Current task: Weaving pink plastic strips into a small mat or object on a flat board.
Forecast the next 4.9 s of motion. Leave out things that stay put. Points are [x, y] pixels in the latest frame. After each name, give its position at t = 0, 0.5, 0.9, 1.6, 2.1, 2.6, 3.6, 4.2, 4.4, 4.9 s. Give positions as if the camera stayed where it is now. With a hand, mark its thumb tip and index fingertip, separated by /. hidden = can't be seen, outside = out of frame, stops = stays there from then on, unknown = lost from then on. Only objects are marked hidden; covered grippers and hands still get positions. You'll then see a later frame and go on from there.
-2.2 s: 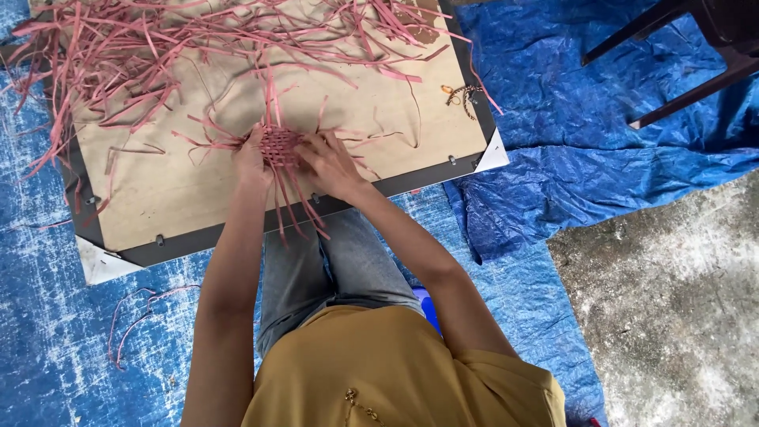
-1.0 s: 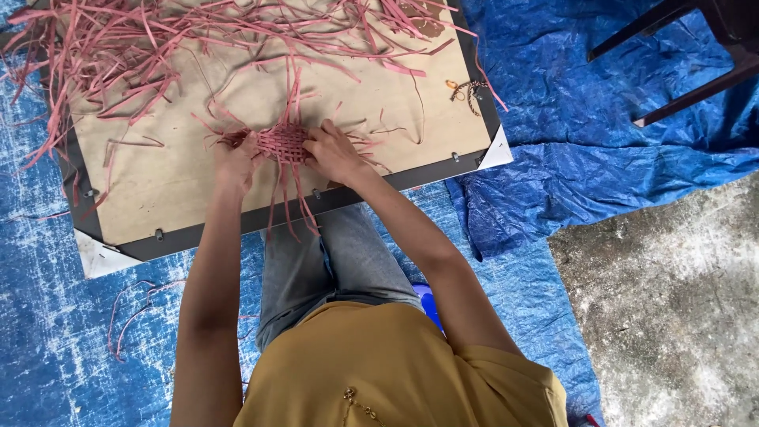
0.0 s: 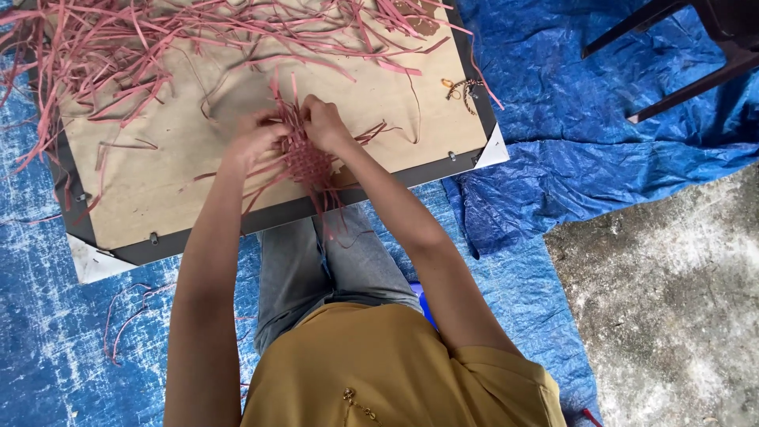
right hand: [310, 120]/[303, 117] [310, 124]/[301, 123] [310, 126]/[301, 127] [298, 127]/[300, 128] [290, 127]/[297, 126] [291, 121]/[296, 124] [290, 134]/[298, 127] [292, 134]/[293, 127] [295, 128]/[293, 124] [294, 123]/[294, 122]

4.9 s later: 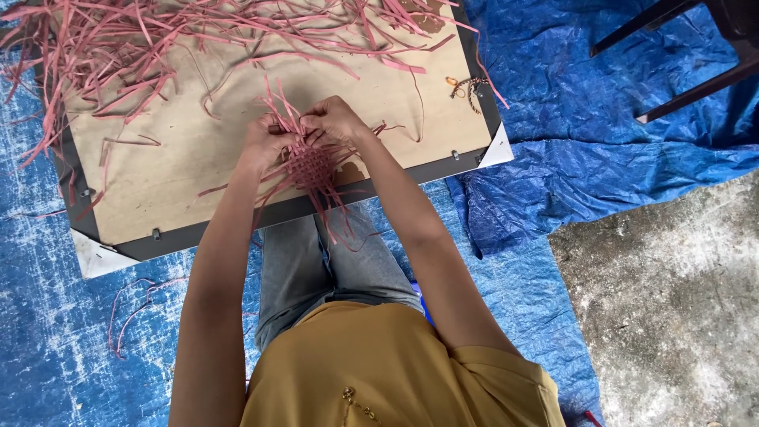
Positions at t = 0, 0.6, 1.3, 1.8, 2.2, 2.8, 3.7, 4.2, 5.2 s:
left hand: [306, 139]/[298, 124] [307, 140]/[298, 124] [303, 138]/[294, 124] [304, 137]/[295, 122] [302, 137]/[294, 124] [301, 136]/[294, 123] [299, 135]/[297, 123] [298, 138]/[295, 125] [293, 123]/[288, 125]

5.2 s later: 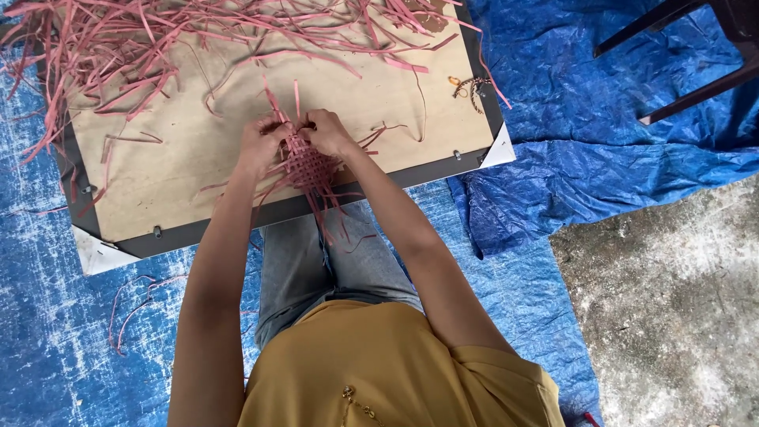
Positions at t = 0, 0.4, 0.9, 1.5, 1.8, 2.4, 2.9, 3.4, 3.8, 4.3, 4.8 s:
left hand: [295, 123]/[291, 125] [293, 126]/[286, 124] [295, 138]/[286, 123] [287, 127]/[286, 124] [292, 127]/[289, 124] [283, 125]/[292, 120] [285, 123]/[281, 117] [288, 136]/[287, 122] [285, 133]/[283, 125] stops

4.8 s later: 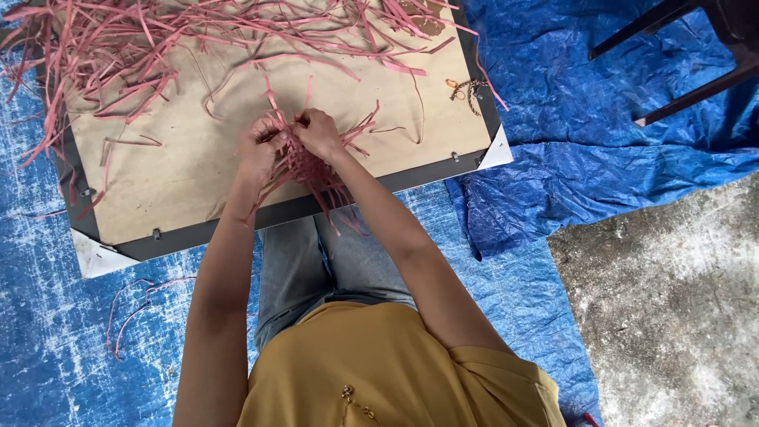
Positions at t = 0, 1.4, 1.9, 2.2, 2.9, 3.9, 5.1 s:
left hand: [286, 133]/[282, 128] [287, 129]/[282, 125] [290, 124]/[284, 122] [289, 123]/[282, 114] [289, 117]/[275, 119] [280, 127]/[284, 130] [289, 158]/[285, 128]
right hand: [292, 123]/[297, 124] [294, 120]/[297, 119] [295, 121]/[298, 120] [295, 123]/[299, 122] [288, 117]/[294, 120] [289, 122]/[294, 125] [308, 132]/[308, 126]

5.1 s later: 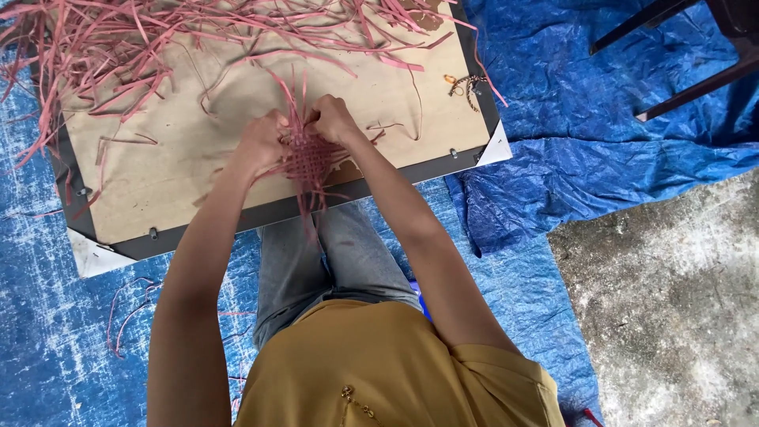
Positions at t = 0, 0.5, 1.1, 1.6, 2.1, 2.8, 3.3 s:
left hand: [290, 155]/[285, 125] [292, 174]/[286, 135] [294, 174]/[284, 141] [292, 172]/[287, 139] [295, 172]/[285, 146] [285, 142]/[279, 146] [288, 168]/[293, 142]
right hand: [308, 129]/[308, 123] [309, 141]/[309, 130] [309, 146]/[305, 138] [324, 128]/[323, 125] [307, 133]/[305, 134] [314, 148]/[316, 140] [323, 147]/[321, 143]

